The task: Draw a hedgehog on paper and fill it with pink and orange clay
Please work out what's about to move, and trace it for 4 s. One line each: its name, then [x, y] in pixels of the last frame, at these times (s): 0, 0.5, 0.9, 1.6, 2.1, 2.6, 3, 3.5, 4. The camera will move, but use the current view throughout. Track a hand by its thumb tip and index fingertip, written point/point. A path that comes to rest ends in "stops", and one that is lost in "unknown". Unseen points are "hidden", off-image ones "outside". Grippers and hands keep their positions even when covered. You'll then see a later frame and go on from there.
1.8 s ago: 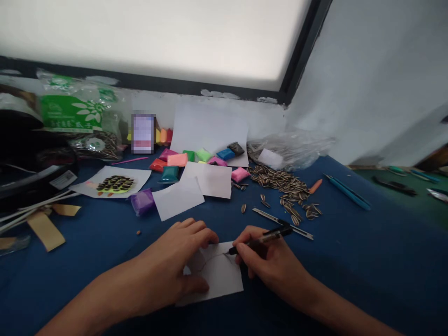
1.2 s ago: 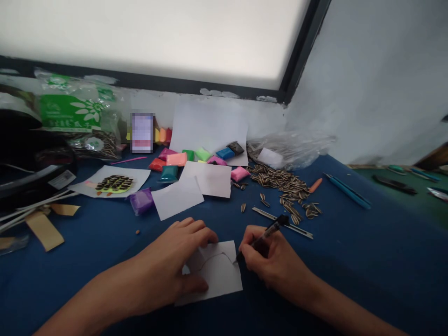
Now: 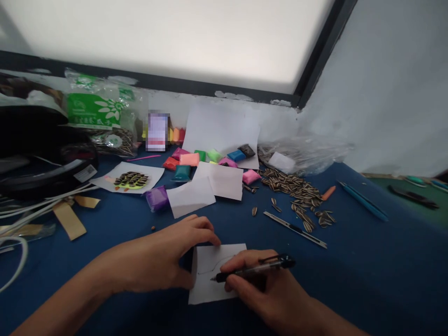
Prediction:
black pen: [253, 270] [245, 279] [243, 275] [241, 270] [243, 265] [246, 262] [249, 258] [253, 255] [255, 254]
right hand: [228, 276]/[219, 271] [221, 284]/[208, 278] [220, 283]/[209, 277] [218, 276]/[207, 272] [221, 271]/[211, 269] [222, 269]/[216, 265] [222, 266]/[219, 263] [223, 263]/[227, 264] [222, 260]/[227, 263]

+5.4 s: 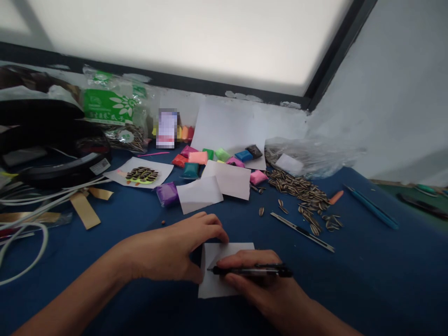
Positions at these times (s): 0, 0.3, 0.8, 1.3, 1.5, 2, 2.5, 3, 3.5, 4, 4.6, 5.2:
black pen: [251, 271] [250, 270] [254, 270] [262, 270] [266, 269] [274, 265] [280, 255] [282, 248] [288, 244] [281, 253] [280, 266] [270, 269]
left hand: [197, 278]/[227, 251] [199, 278]/[226, 250] [197, 277]/[227, 248] [196, 275]/[226, 247] [196, 275]/[226, 249] [197, 276]/[226, 248] [195, 275]/[229, 251] [196, 275]/[230, 254] [196, 275]/[230, 251] [201, 267]/[225, 242] [201, 273]/[225, 248] [207, 254]/[225, 245]
right hand: [228, 274]/[219, 265] [228, 275]/[218, 270] [233, 273]/[221, 269] [241, 276]/[229, 274] [244, 276]/[233, 274] [250, 274]/[246, 275] [256, 267]/[256, 272] [260, 259]/[263, 267] [262, 249]/[263, 258] [253, 257]/[253, 268] [254, 264]/[243, 266] [247, 265]/[237, 264]

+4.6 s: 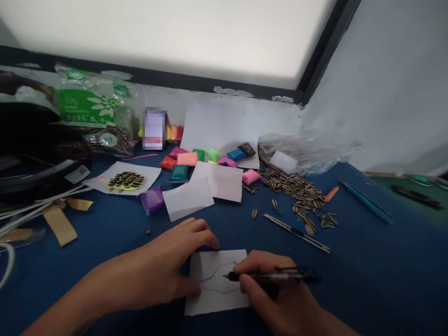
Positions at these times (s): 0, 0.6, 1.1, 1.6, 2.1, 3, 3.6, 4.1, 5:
black pen: [272, 275] [260, 279] [261, 277] [262, 284] [266, 283] [267, 290] [271, 285] stops
left hand: [189, 286]/[215, 256] [196, 264]/[215, 252] [190, 286]/[217, 263] [191, 286]/[217, 263] [190, 285]/[217, 262] [195, 289]/[216, 263] stops
right hand: [243, 275]/[233, 277] [236, 276]/[226, 275] [239, 274]/[228, 275] [238, 277]/[228, 283] [242, 285]/[231, 291] [244, 288]/[233, 302] [247, 285]/[241, 302] [246, 287]/[242, 304] [245, 288]/[238, 302]

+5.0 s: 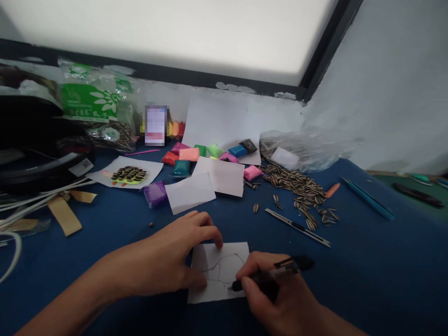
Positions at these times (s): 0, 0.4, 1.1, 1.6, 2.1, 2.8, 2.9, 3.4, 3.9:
black pen: [271, 274] [268, 276] [268, 273] [275, 260] stops
left hand: [197, 281]/[217, 255] [198, 281]/[219, 255] [198, 279]/[219, 255] [197, 278]/[218, 255] [213, 245]/[211, 249] [203, 280]/[211, 251] [203, 280]/[211, 252] [205, 283]/[211, 251] [203, 284]/[210, 251]
right hand: [247, 278]/[240, 292] [245, 280]/[237, 292] [245, 280]/[239, 294] [248, 269]/[252, 281] [248, 267]/[255, 281] [248, 268]/[249, 282] [248, 268]/[250, 282] [248, 274]/[251, 286] [248, 270]/[252, 283]

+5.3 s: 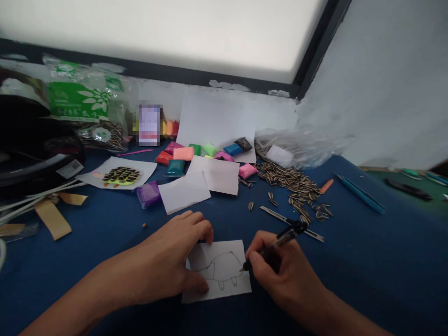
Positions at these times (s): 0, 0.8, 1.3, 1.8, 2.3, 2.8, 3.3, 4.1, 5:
black pen: [274, 246] [273, 243] [276, 240] [277, 239] [273, 234] [264, 238] [248, 208] stops
left hand: [199, 282]/[206, 250] [199, 281]/[206, 251] [198, 280]/[206, 250] [198, 282]/[204, 252] [204, 237]/[206, 234] [199, 244]/[204, 243] [195, 250]/[205, 240] [193, 240]/[205, 240] [190, 243]/[202, 239]
right hand: [247, 255]/[254, 269] [249, 252]/[255, 265] [250, 250]/[256, 263] [252, 248]/[258, 260] [250, 229]/[261, 253] [247, 239]/[262, 256] [255, 239]/[268, 252] [247, 245]/[240, 247] [245, 244]/[242, 243]

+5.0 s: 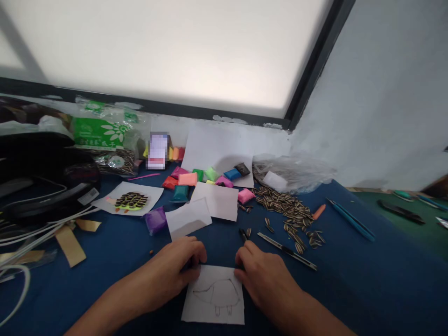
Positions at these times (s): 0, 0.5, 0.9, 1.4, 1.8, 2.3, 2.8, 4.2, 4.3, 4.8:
black pen: [244, 237] [244, 237] [244, 237] [251, 245] [239, 254] stops
small white paper with hedgehog drawing: [214, 294] [212, 281] stops
left hand: [191, 270]/[202, 266] [193, 256]/[200, 260] [195, 252]/[197, 261] [192, 283]/[202, 261] [190, 286]/[205, 262] stops
right hand: [242, 270]/[239, 270] [240, 254]/[234, 257] [246, 248]/[244, 249] [253, 250]/[263, 267] [223, 258]/[226, 260] [221, 253]/[227, 267] [222, 254]/[225, 266] [224, 248]/[229, 262] stops

